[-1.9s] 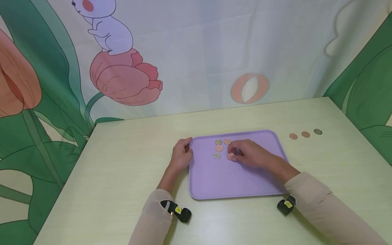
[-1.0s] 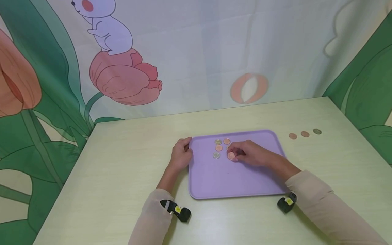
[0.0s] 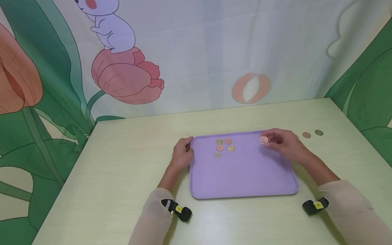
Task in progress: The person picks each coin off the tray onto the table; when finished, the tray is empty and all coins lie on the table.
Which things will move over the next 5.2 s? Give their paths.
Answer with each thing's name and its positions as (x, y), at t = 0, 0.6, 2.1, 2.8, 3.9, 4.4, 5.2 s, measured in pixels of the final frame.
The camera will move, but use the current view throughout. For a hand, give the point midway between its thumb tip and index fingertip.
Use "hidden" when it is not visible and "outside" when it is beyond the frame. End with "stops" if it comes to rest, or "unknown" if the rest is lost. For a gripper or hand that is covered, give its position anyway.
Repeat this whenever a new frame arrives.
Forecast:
copper coin: (264, 140) (296, 141) (299, 145) hidden (300, 145) stops
right hand: (258, 139) (287, 140) (292, 143) (272, 147) (233, 148) (229, 147) (229, 148)

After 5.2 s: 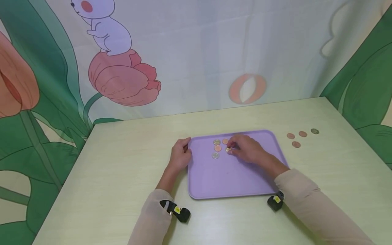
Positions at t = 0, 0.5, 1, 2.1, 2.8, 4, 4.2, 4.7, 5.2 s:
gold coin: (228, 150) (229, 151) (222, 155) (222, 155) (227, 154) (246, 141) (252, 139) (279, 136) (306, 138)
right hand: (226, 148) (227, 149) (226, 149) (220, 153) (223, 153) (242, 140) (248, 139) (272, 136) (297, 138)

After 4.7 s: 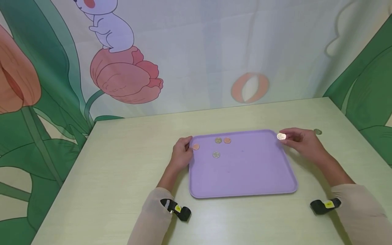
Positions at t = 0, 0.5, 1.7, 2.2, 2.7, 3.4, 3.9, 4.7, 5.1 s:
gold coin: (281, 136) (309, 138) (311, 143) stops
right hand: (274, 136) (299, 138) (302, 142) (303, 142) (303, 141) (271, 142) (249, 144) (228, 140) (225, 138)

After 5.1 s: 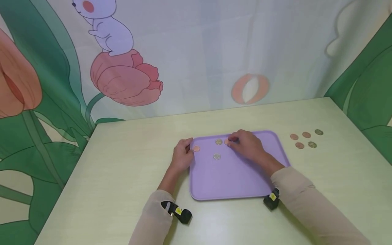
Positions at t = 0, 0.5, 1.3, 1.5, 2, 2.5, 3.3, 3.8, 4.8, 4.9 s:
copper coin: (227, 142) (228, 143) (229, 143) (230, 143) (233, 145) (239, 139) (252, 133) (265, 135) (321, 137) (327, 138)
right hand: (225, 139) (225, 141) (225, 142) (226, 143) (229, 144) (235, 138) (247, 133) (259, 134) (310, 136) (315, 137)

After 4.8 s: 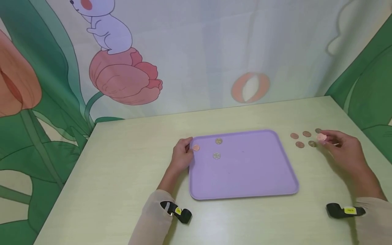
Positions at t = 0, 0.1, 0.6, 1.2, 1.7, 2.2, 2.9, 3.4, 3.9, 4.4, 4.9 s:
right hand: (310, 135) (315, 137) (314, 138) (313, 139) (313, 138) (305, 131) (243, 141) (221, 151) (217, 152) stops

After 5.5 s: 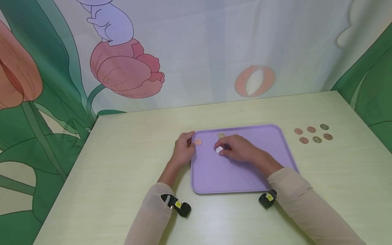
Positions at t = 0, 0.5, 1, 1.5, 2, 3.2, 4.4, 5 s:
silver coin: (219, 150) (220, 150) (221, 149) (223, 146) (234, 141) (296, 136) (310, 150) (309, 149)
right hand: (217, 150) (218, 150) (219, 148) (222, 145) (231, 140) (288, 136) (302, 148) (302, 148)

